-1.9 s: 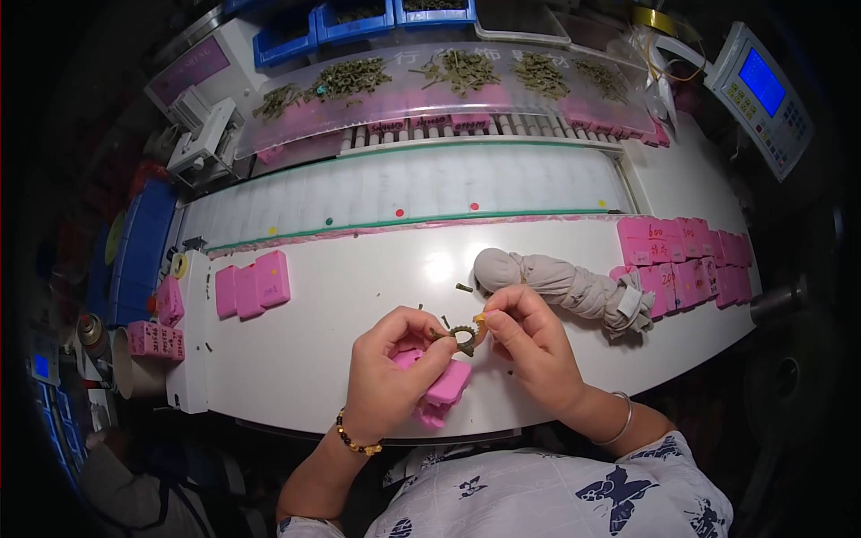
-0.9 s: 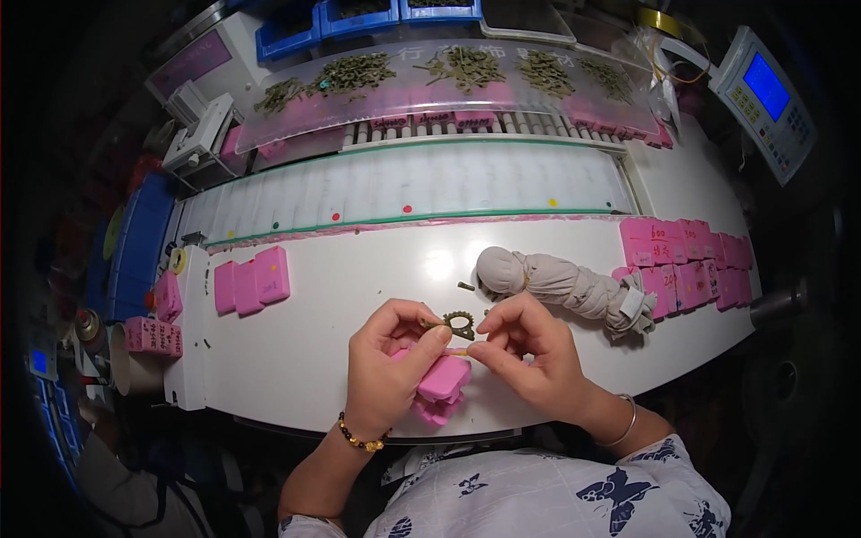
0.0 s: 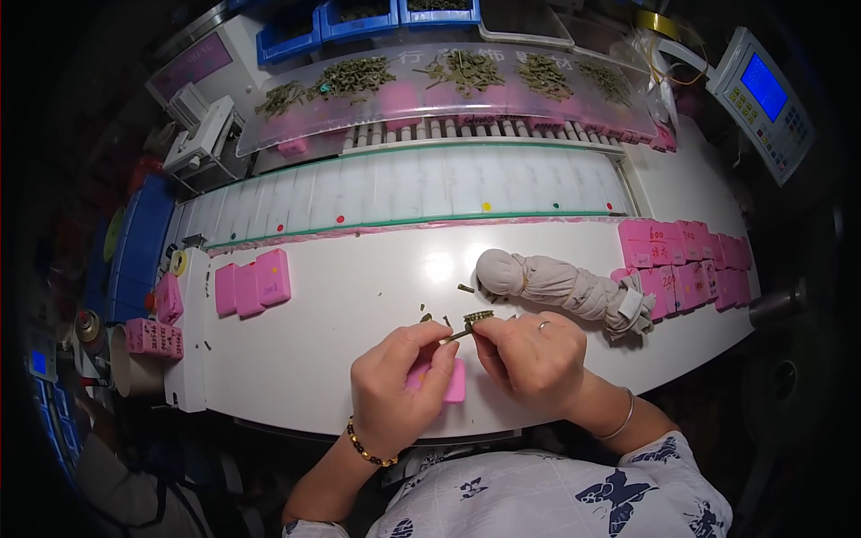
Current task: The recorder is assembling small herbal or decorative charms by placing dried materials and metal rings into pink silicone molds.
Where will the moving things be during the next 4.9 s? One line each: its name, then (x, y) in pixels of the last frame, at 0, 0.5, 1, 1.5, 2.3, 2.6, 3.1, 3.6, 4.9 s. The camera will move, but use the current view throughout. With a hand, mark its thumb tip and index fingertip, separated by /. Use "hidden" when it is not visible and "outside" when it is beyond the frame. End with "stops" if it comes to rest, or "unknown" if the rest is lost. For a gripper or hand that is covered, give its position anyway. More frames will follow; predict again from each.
pink silicone mold: (444, 382) (439, 397) (434, 414) (441, 384) (420, 343) (411, 336) (414, 332) (440, 352) (437, 363)
olive green wax ring: (475, 321) (468, 320) (471, 301) (493, 274) (508, 116) outside hidden hidden hidden
yellow and pink ring-shaped mold insert: hidden hidden hidden (535, 325) (570, 139) outside outside (472, 249) hidden
left hand: (448, 347)/(440, 335) (438, 342)/(434, 344) (435, 330)/(439, 357) (445, 329)/(443, 318) (427, 268)/(437, 275) (410, 264)/(425, 273) (411, 263)/(426, 273) (446, 291)/(442, 263) (402, 309)/(438, 298)
right hand: (488, 335)/(490, 327) (481, 338)/(482, 332) (485, 317)/(486, 315) (499, 274)/(498, 283) (510, 110)/(516, 119) outside outside (502, 222)/(476, 213) (458, 417)/(433, 385)

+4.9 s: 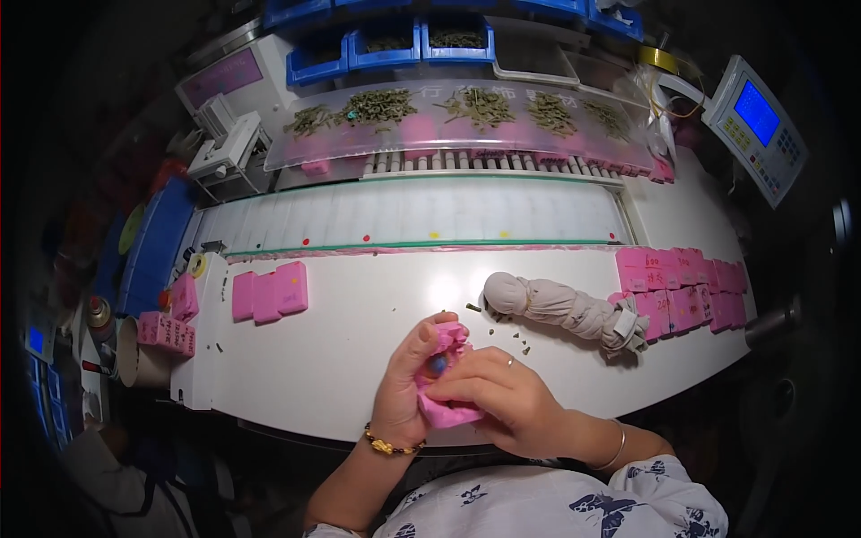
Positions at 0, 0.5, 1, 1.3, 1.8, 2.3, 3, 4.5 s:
pink silicone mold: (444, 373) (425, 356) (386, 367) (376, 363) (418, 362) (427, 362) (376, 340) (449, 383)
yellow and pink ring-shaped mold insert: hidden (476, 364) (461, 363) (461, 363) (461, 363) (461, 363) (461, 363) (442, 367)
rolled gray cloth powder pouch: (564, 308) (564, 308) (555, 305) (550, 377) (502, 368) (500, 349) (500, 386) (565, 316)
left hand: (414, 322)/(446, 315) (383, 311)/(449, 323) (342, 316)/(403, 320) (329, 318)/(388, 313) (375, 321)/(429, 313) (379, 307)/(433, 295) (315, 362)/(362, 297) (403, 338)/(447, 338)
right hand: (462, 423)/(441, 390) (454, 424)/(429, 407) (558, 325)/(523, 295) (513, 394)/(469, 379) (477, 394)/(428, 374) (477, 383)/(425, 361) (483, 407)/(421, 389) (459, 367)/(454, 353)

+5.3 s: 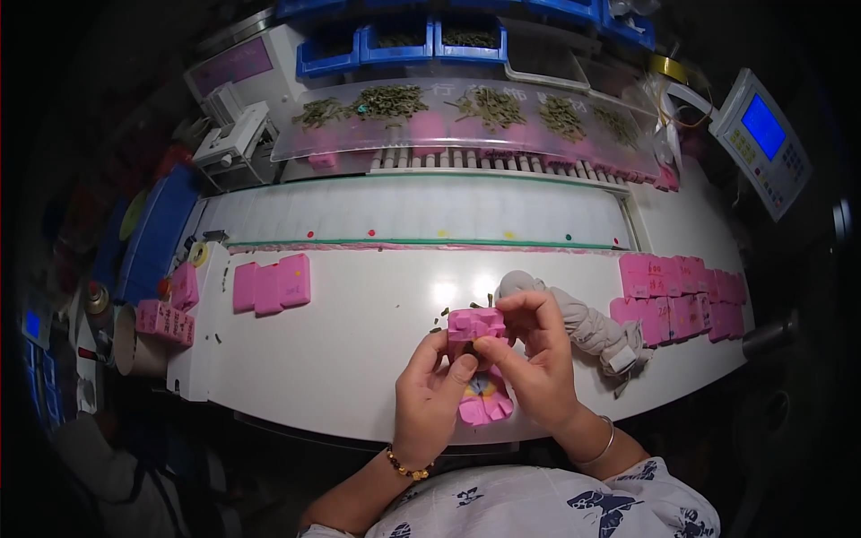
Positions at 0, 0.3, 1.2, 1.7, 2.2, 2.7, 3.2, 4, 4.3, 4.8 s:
pink silicone mold: (480, 366) (468, 374) (477, 361) (472, 368) (478, 369) (486, 368) (469, 380) (479, 367) (490, 371) (477, 360)
yellow and pink ring-shaped mold insert: hidden hidden hidden (469, 346) (473, 355) (479, 364) (468, 370) hidden hidden hidden
left hand: (458, 350)/(466, 336) (446, 348)/(456, 331) (459, 350)/(465, 327) (465, 357)/(440, 305) (462, 360)/(450, 317) (468, 367)/(460, 327) (457, 363)/(454, 338) (458, 369)/(454, 342) (465, 372)/(463, 344) (437, 354)/(452, 338)
right hand: (477, 350)/(496, 311) (465, 377)/(479, 337) (479, 348)/(486, 332) (481, 355)/(478, 326) (482, 362)/(478, 331) (490, 349)/(480, 332) (477, 383)/(478, 345) (488, 370)/(483, 346) (489, 364)/(484, 344) (484, 361)/(476, 334)

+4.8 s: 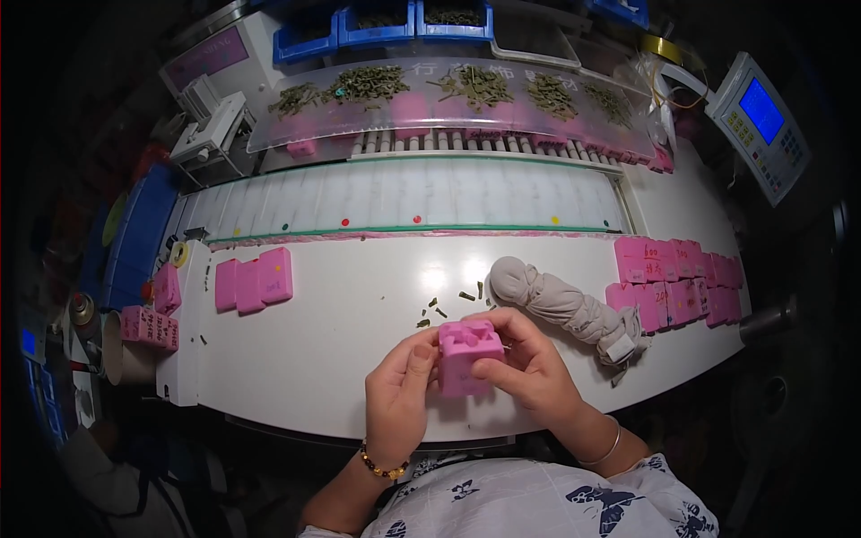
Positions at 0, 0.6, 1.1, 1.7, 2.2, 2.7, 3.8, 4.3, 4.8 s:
pink silicone mold: (470, 356) (471, 366) (463, 345) (289, 183) (192, 199) stops
pink silicone mold: hidden hidden hidden hidden hidden (571, 133) (490, 365) (490, 388) (514, 368)
left hand: (428, 348)/(444, 330) (464, 386)/(456, 351) (467, 380)/(451, 333) (304, 196)/(283, 190) (367, 296)/(373, 301) (374, 362)/(382, 371) (481, 396)/(492, 358) (476, 392)/(493, 392) (493, 390)/(510, 392)
right hand: (478, 355)/(469, 326) (475, 388)/(481, 353) (499, 331)/(475, 292) (529, 321)/(521, 272) (564, 188)/(570, 155) (550, 151)/(563, 109) (498, 440)/(494, 321) (490, 393)/(476, 340) (476, 393)/(484, 340)

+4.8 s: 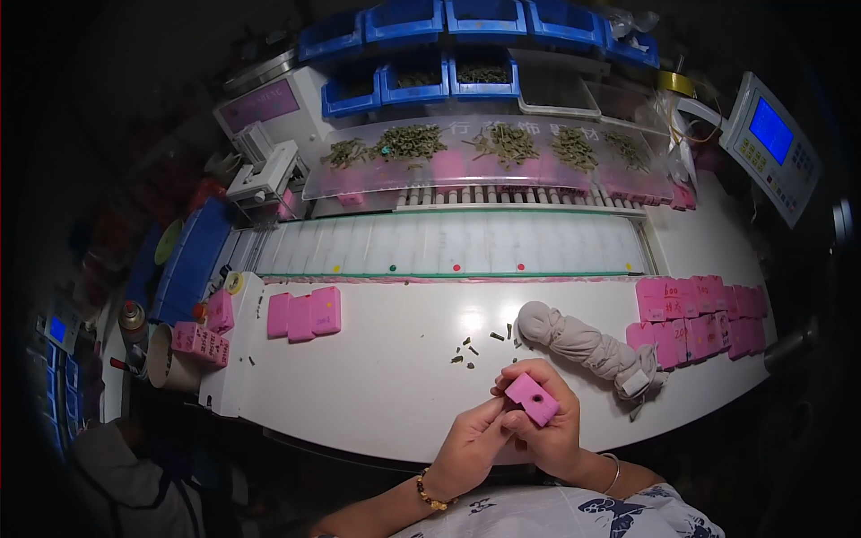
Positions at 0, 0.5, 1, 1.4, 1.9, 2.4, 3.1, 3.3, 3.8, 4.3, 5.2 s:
pink silicone mold: (531, 399) (545, 365) (501, 402) (487, 415) (493, 411) (499, 411) (490, 415) (489, 416) (482, 416) (479, 412) (478, 407)
pink mold plug with blue tip: hidden (450, 380) (392, 364) stops
left hand: (512, 419)/(529, 422) (441, 389)/(450, 405) (408, 383)/(395, 369) (483, 435)/(472, 416) (486, 435)/(477, 417) (494, 436)/(483, 416) (497, 439)/(469, 411) (502, 437)/(465, 403) (483, 424)/(463, 398) (466, 418)/(460, 395) (450, 398)/(453, 379)
right hand: (495, 420)/(505, 374) (561, 335)/(519, 340) (497, 421)/(497, 372) (489, 434)/(492, 389) (491, 437)/(496, 384) (506, 431)/(497, 385) (514, 427)/(501, 401) (512, 425)/(500, 400) (506, 432)/(496, 404) (505, 436)/(489, 389) (512, 434)/(500, 397)

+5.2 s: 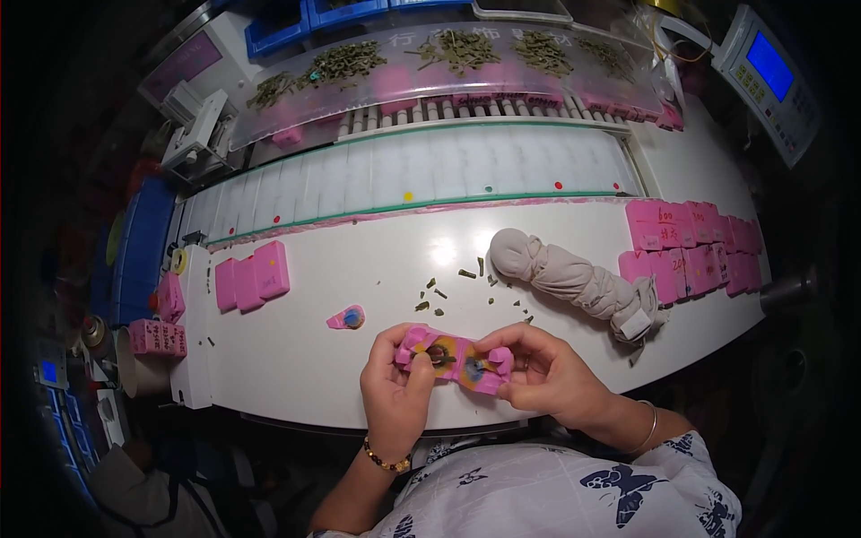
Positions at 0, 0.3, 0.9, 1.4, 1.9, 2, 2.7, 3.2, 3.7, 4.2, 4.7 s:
pink silicone mold: (455, 362) (446, 363) (419, 358) (435, 369) (441, 364) (440, 364) (444, 372) (446, 374) (452, 375) (439, 367) (435, 372)
olive green wax ring: (439, 355) (429, 346) (405, 327) (429, 349) (430, 340) (429, 338) (439, 352) (438, 346) (446, 350) (490, 287) (475, 302)
left hand: (420, 353)/(422, 330) (411, 335)/(417, 310) (371, 285)/(420, 298) (396, 301)/(431, 316) (405, 299)/(431, 296) (401, 298)/(424, 290) (413, 320)/(420, 300) (417, 320)/(424, 304) (424, 319)/(430, 308) (406, 312)/(414, 308) (399, 316)/(411, 311)
right hand: (497, 393)/(479, 349) (489, 413)/(484, 372) (444, 408)/(455, 388) (473, 397)/(470, 382) (462, 364)/(457, 332) (458, 368)/(451, 333) (455, 368)/(444, 338) (462, 365)/(459, 341) (469, 356)/(467, 338) (496, 286)/(500, 289) (492, 296)/(487, 304)

